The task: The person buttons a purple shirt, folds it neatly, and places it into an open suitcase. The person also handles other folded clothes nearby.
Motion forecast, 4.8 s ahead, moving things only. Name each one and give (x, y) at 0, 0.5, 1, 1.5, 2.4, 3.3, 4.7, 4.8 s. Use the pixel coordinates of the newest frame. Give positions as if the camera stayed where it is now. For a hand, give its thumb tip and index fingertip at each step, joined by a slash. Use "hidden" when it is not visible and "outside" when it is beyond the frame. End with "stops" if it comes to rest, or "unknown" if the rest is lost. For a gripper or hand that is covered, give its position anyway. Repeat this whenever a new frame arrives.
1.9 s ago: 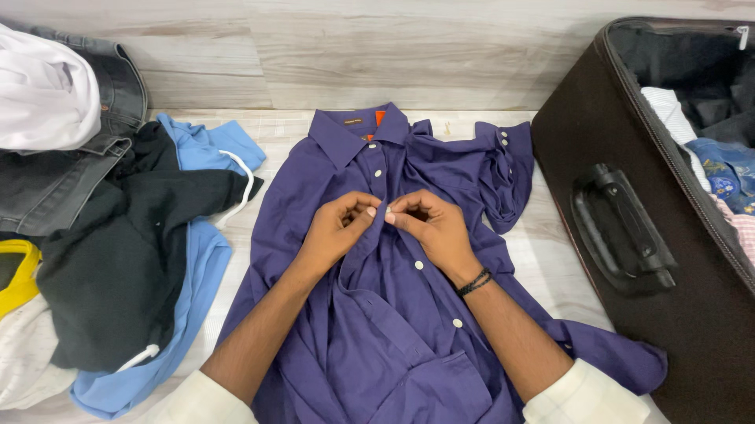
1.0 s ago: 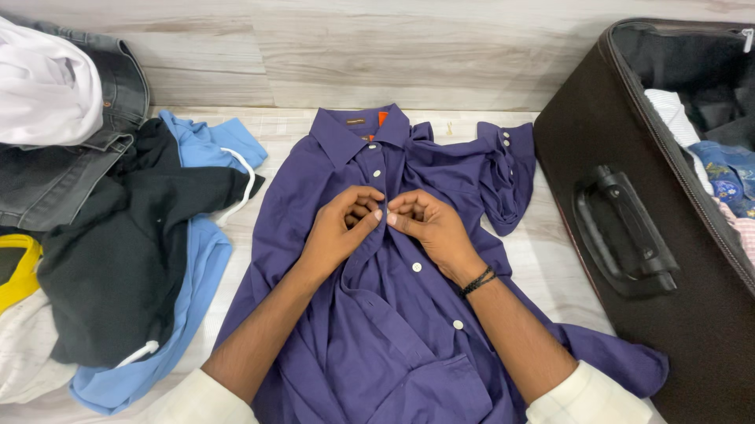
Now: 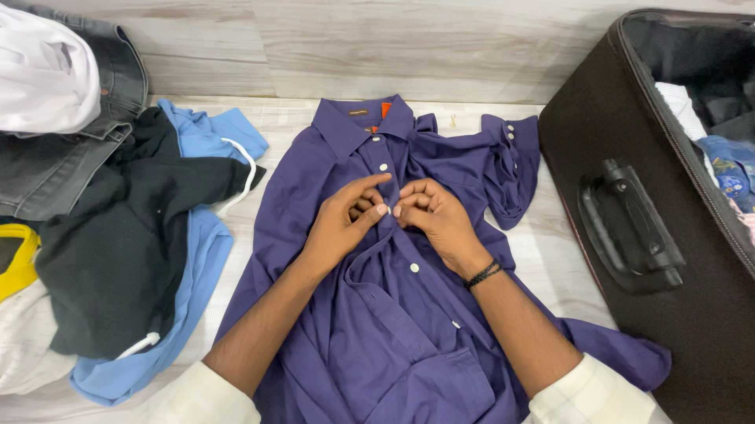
purple button-up shirt: (392, 271) (392, 271) (402, 262) (391, 282) (387, 301) (414, 329) (393, 269) (392, 272)
left hand: (384, 211)/(387, 179) (387, 215)/(393, 178) (410, 287)/(413, 253) outside outside/(370, 401) outside (380, 210)/(381, 207) (383, 213)/(387, 211)
right hand: (400, 211)/(401, 195) (407, 210)/(417, 194) (412, 192)/(423, 179) (512, 318)/(520, 275) outside unknown

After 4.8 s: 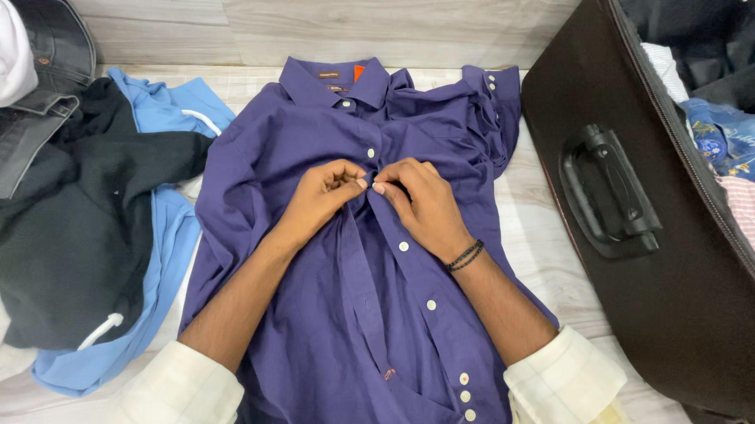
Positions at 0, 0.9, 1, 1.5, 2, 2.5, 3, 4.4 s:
purple button-up shirt: (372, 244) (368, 250) (368, 249) (368, 252) (369, 249) (374, 239) (389, 223) (390, 228)
left hand: (361, 184)/(365, 182) (359, 182)/(367, 177) (351, 180)/(363, 162) (357, 193)/(363, 142) (358, 196)/(367, 148) (367, 177)/(374, 151) (391, 199)/(372, 201) (389, 216)/(373, 205)
right hand: (381, 186)/(384, 180) (375, 202)/(381, 179) (375, 201)/(380, 180) (373, 210)/(370, 180) (377, 202)/(384, 192) (389, 179)/(393, 173) (391, 141)/(392, 128) (409, 206)/(406, 194)

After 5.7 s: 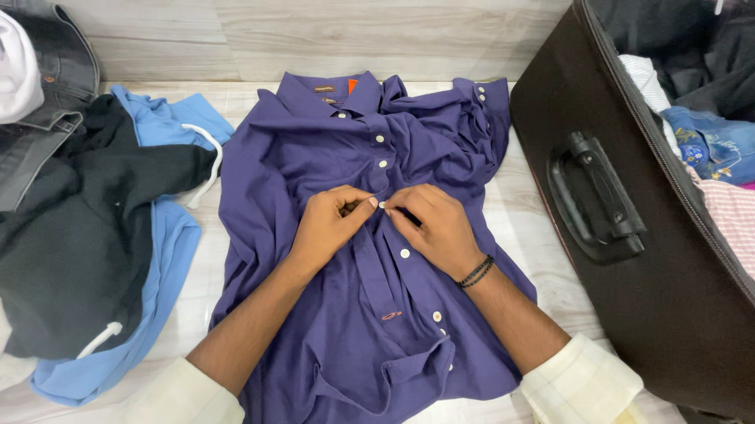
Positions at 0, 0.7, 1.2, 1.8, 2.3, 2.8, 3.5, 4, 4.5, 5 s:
purple button-up shirt: (375, 238) (374, 238) (374, 241) (377, 239) (381, 240) (385, 244) (395, 222) (384, 229) (380, 240) (384, 237)
left hand: (372, 202)/(372, 199) (362, 191)/(379, 199) (365, 194)/(382, 202) (377, 207)/(385, 201) (377, 222)/(390, 192) (384, 224)/(385, 194) (397, 253)/(377, 235) (381, 266)/(365, 229) (367, 235)/(374, 234) (375, 256)/(368, 248)
right hand: (392, 213)/(393, 206) (390, 213)/(394, 206) (390, 214)/(393, 208) (393, 214)/(399, 202) (398, 214)/(402, 204) (408, 204)/(407, 194) (425, 242)/(418, 230) (414, 239)/(413, 230) (402, 258)/(401, 251) (405, 245)/(404, 238)

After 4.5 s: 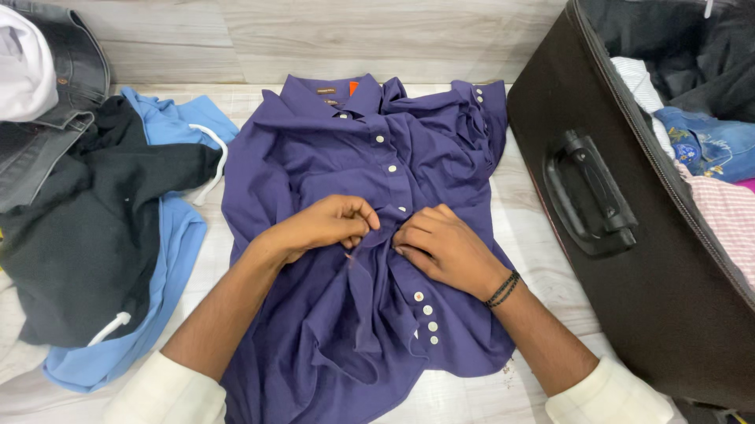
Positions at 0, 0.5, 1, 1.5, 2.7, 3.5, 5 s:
purple button-up shirt: (377, 236) (382, 232) (385, 228) (374, 235) (380, 217) (383, 220) (388, 235)
left hand: (365, 231)/(372, 230) (373, 251)/(367, 244) (387, 253)/(366, 233) (374, 216)/(371, 214) (399, 221)/(399, 218) (399, 235)/(400, 220) (376, 229)/(379, 225)
right hand: (399, 252)/(398, 246) (402, 240)/(401, 232) (401, 249)/(399, 242) (402, 244)/(401, 238) (414, 228)/(416, 219) (411, 231)/(409, 213) (456, 214)/(451, 202)

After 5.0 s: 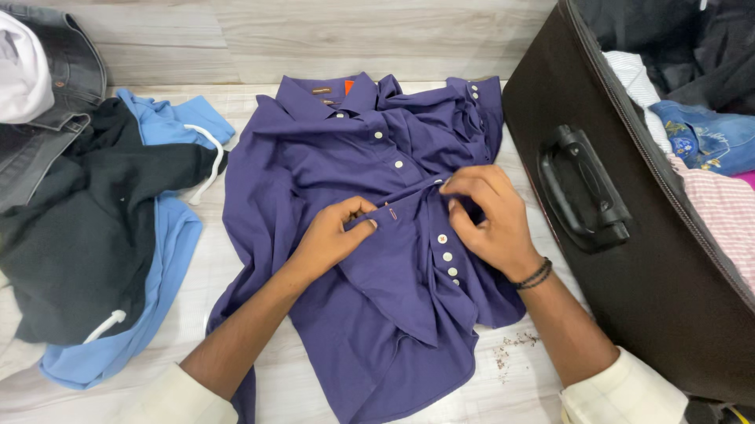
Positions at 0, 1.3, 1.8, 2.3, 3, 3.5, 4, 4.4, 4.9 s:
purple button-up shirt: (387, 230) (372, 210) (372, 210) (376, 208) (374, 207) (374, 208) (373, 206) (373, 210) (375, 222)
left hand: (375, 224)/(378, 220) (391, 217)/(383, 226) (393, 227)/(386, 230) (392, 228)/(387, 227) (390, 232)/(388, 229) (389, 235)/(388, 232) (386, 234)/(392, 207) (402, 245)/(393, 234) (266, 335)/(235, 331)
right hand: (455, 208)/(450, 195) (398, 251)/(400, 244) (406, 228)/(411, 221) (411, 228)/(411, 221) (407, 231)/(408, 219) (403, 230)/(408, 218) (405, 217)/(411, 210) (418, 205)/(422, 198) (415, 208)/(417, 202)

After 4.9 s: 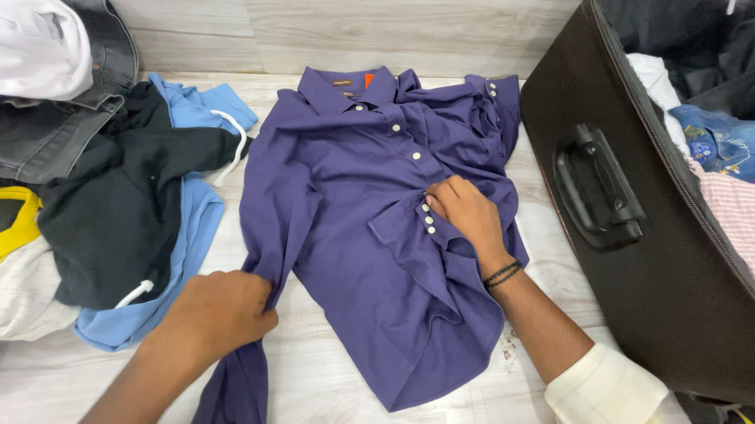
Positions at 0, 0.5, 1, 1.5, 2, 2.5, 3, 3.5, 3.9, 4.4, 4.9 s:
purple button-up shirt: (389, 212) (401, 210) (403, 201) (406, 194) (412, 190) (416, 192) (414, 194) stops
left hand: (280, 313)/(251, 307) (359, 183)/(342, 148) (374, 223)/(370, 194) (392, 243)/(375, 236) (375, 227)/(386, 210) (381, 244)/(388, 200) (392, 238)/(391, 218) (393, 238)/(387, 210) (394, 237)/(387, 200) (388, 236)/(384, 193) (387, 236)/(374, 181)
right hand: (428, 201)/(431, 196) (433, 195)/(434, 188) (392, 271)/(398, 256) (403, 248)/(398, 231) (427, 244)/(411, 233) (410, 240)/(401, 215) (410, 244)/(407, 237) (402, 247)/(404, 237) (402, 245)/(401, 228) (409, 243)/(405, 228) (397, 245)/(398, 237)

